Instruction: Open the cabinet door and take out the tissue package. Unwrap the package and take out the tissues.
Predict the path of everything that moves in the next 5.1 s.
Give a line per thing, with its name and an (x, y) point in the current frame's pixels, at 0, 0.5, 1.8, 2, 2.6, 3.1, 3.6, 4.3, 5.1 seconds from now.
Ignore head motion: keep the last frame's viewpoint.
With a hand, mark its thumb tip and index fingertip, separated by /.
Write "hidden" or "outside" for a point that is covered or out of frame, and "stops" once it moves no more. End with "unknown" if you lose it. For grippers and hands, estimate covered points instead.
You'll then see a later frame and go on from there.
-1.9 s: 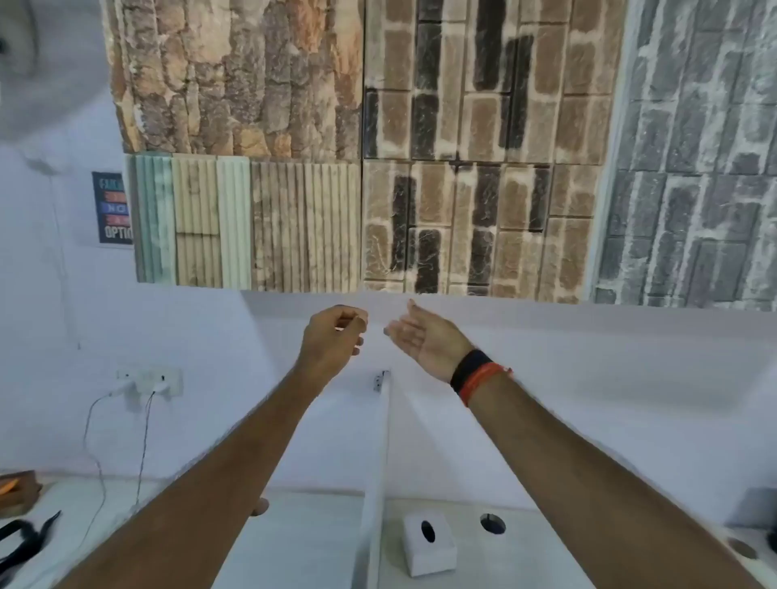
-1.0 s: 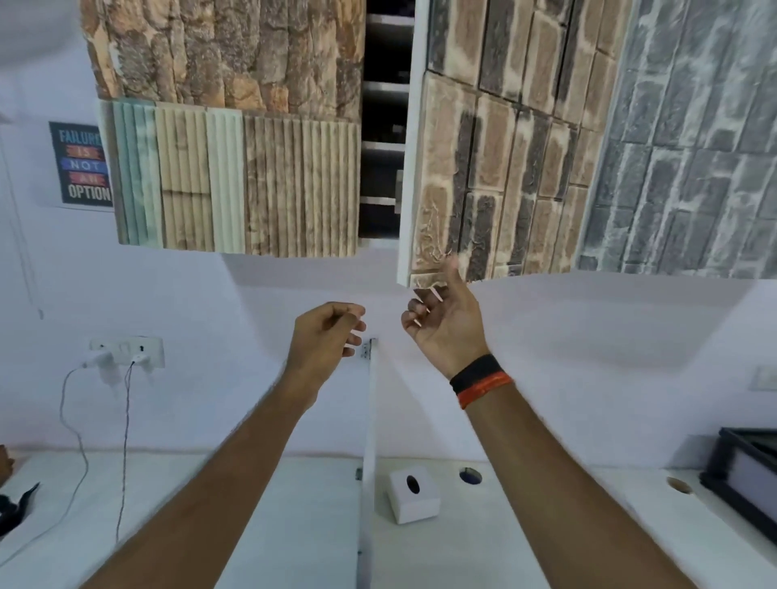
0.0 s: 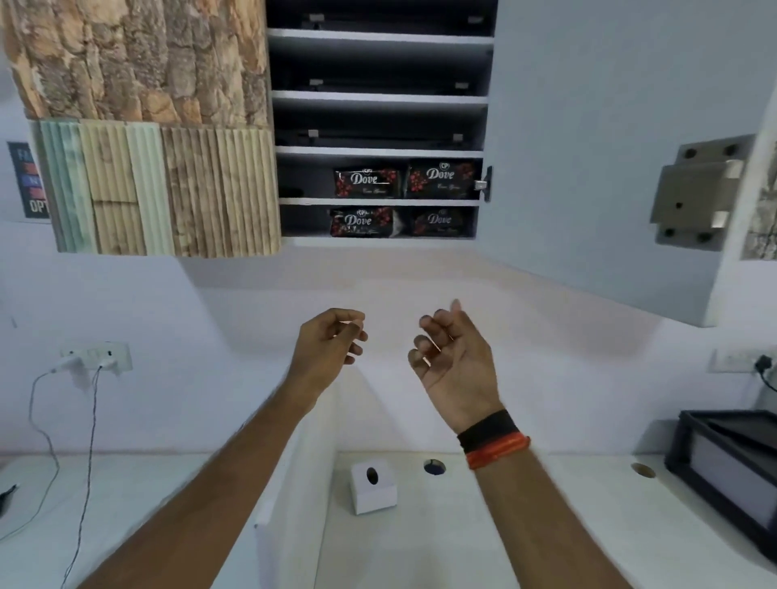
black and clear Dove tissue wrapper: (362, 222) (362, 222) (349, 259) (343, 277) (354, 326) (371, 321) (385, 340) (397, 403) outside
stack of white tissues: hidden hidden (344, 241) (339, 260) (357, 312) (374, 314) (390, 336) (467, 402) (425, 584)
left hand: (353, 322)/(361, 319) (313, 262)/(314, 256) (316, 249)/(335, 263) (333, 281)/(335, 281) (335, 307)/(344, 318) (358, 325)/(362, 336) (369, 337)/(374, 339) (367, 396)/(371, 391) outside
right hand: (444, 302)/(435, 320) (378, 248)/(378, 233) (372, 288)/(383, 289) (366, 307)/(375, 297) (390, 310)/(386, 295) (424, 310)/(407, 304) (399, 342)/(406, 334) (483, 406)/(475, 403) outside

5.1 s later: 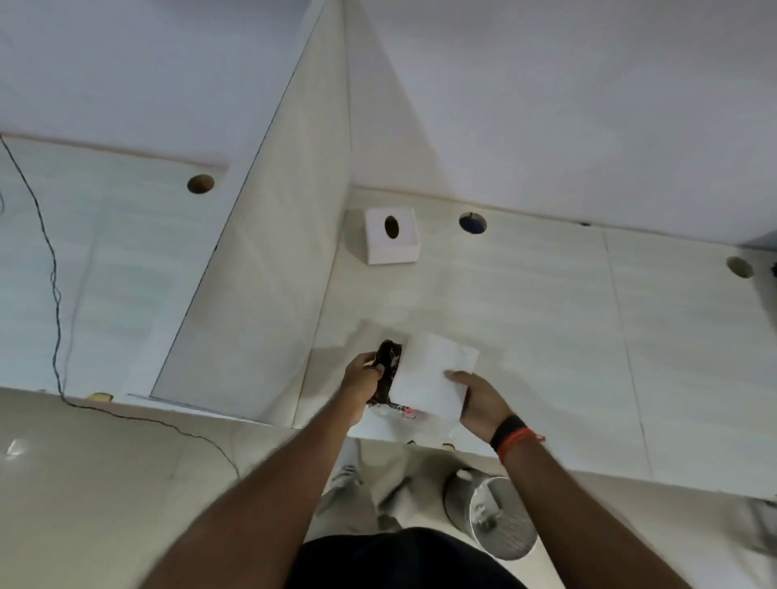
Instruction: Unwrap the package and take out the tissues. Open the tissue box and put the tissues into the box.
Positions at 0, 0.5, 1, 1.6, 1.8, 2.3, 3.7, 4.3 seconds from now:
black and clear Dove tissue wrapper: (390, 379) (375, 364) (384, 352) stops
stack of white tissues: (433, 375) (417, 373) stops
white tissue box with oval slot: (392, 234) (392, 234) (388, 220) (393, 263) (391, 263) (398, 266) (431, 229) (446, 263)
gray square tissue box lid: hidden hidden hidden hidden hidden hidden (389, 260) (379, 277)
left hand: (379, 372)/(382, 360) (366, 335)/(373, 340) (368, 300)/(375, 297) (361, 302)/(364, 298) (367, 300)/(365, 296) (381, 275)/(389, 286) (402, 229)/(404, 252) (364, 252)/(381, 257)
right hand: (442, 377)/(435, 369) (427, 376)/(450, 367) (374, 247)/(414, 234) (418, 303)/(395, 245) (404, 308)/(391, 246) (405, 312)/(403, 253) (440, 240)/(430, 240) (462, 281)/(457, 279)

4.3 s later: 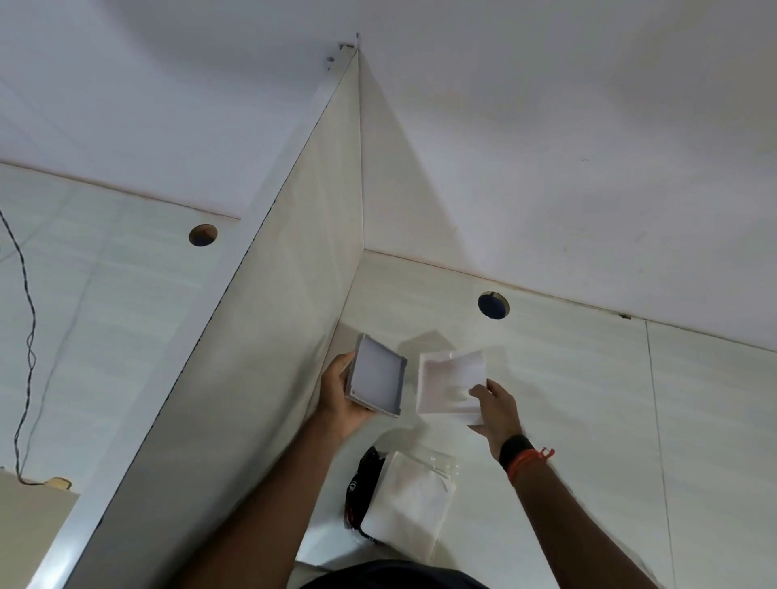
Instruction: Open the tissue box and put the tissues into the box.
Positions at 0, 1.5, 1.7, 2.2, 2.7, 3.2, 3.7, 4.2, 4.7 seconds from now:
stack of white tissues: (408, 505) (407, 499) (409, 501) (416, 479) (432, 444) (455, 391) (453, 395) stops
white tissue box with oval slot: (452, 386) (457, 407) stops
left hand: (359, 355)/(380, 358) (399, 496)/(384, 480) (403, 501)/(390, 483) (403, 470)/(409, 451) (405, 426)/(410, 418) (423, 378)/(426, 379) (422, 387)/(421, 376) (422, 387)/(412, 358) (401, 432)/(420, 400)
right hand: (471, 393)/(466, 385) (428, 496)/(436, 506) (426, 501)/(434, 495) (438, 467)/(432, 472) (464, 443)/(460, 437) (487, 391)/(485, 384) (483, 395)/(479, 386) (481, 395)/(486, 382) (473, 423)/(462, 382)

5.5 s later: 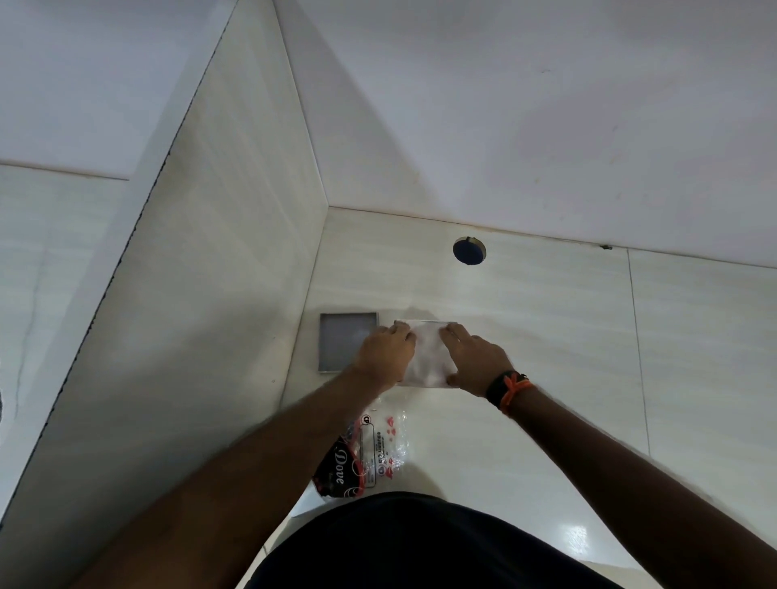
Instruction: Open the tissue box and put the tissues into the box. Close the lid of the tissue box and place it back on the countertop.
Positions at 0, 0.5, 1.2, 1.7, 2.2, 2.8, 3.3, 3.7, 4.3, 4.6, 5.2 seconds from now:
white tissue box with oval slot: (427, 355) (427, 355) (427, 355) (427, 355) (427, 355) hidden hidden hidden (408, 331) (394, 305) (386, 243)
gray square tissue box lid: (347, 341) (347, 341) (347, 341) (383, 298) (435, 347) (429, 353) (428, 359) (439, 350) hidden hidden hidden
left hand: (385, 381)/(397, 354) (390, 383)/(402, 338) (338, 382)/(348, 377) (339, 298)/(341, 291) (394, 342)/(405, 345) (391, 350)/(395, 358) (402, 356)/(392, 341) (407, 345)/(399, 319) (388, 325)/(394, 328) (368, 314)/(370, 315) (369, 298)/(351, 301)
right hand: (449, 381)/(447, 334) (442, 376)/(437, 331) (452, 367)/(448, 363) (444, 335)/(447, 327) (471, 349)/(464, 349) (461, 357)/(456, 360) (461, 358)/(468, 360) (442, 357)/(450, 358) (438, 340)/(444, 338) (417, 312)/(415, 321) (388, 250)/(398, 256)

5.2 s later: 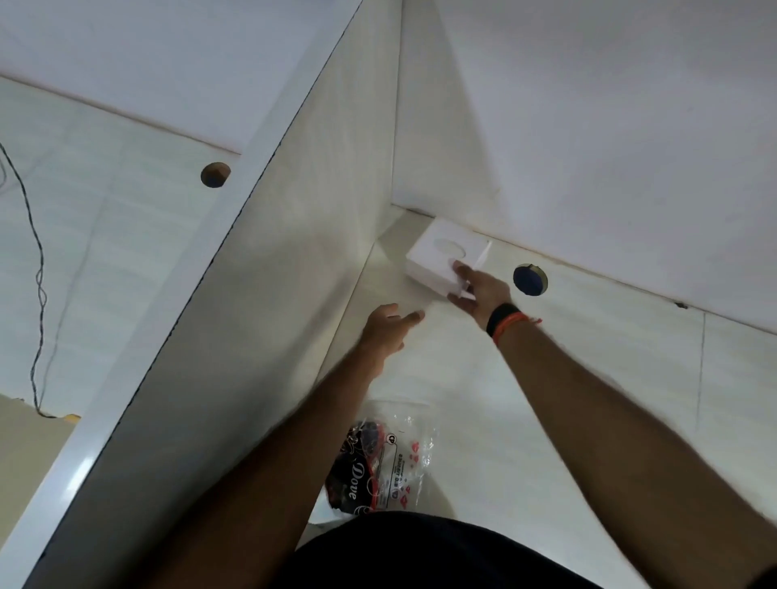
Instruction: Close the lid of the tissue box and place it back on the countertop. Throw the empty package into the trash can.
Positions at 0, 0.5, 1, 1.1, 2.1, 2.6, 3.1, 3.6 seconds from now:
black and clear Dove tissue wrapper: (380, 464) (380, 464) (380, 465) (383, 466) (380, 577) outside outside (482, 559)
white tissue box with oval slot: (448, 256) (449, 240) (449, 240) (449, 240) (449, 240) (449, 240) hidden hidden
left hand: (422, 313)/(399, 309) (391, 374)/(382, 355) (345, 449)/(338, 408) (341, 458)/(347, 411) outside outside outside outside
right hand: (451, 265)/(458, 272) (462, 269)/(466, 280) (409, 469)/(447, 432) (387, 504)/(439, 427) outside outside outside (463, 581)/(476, 576)

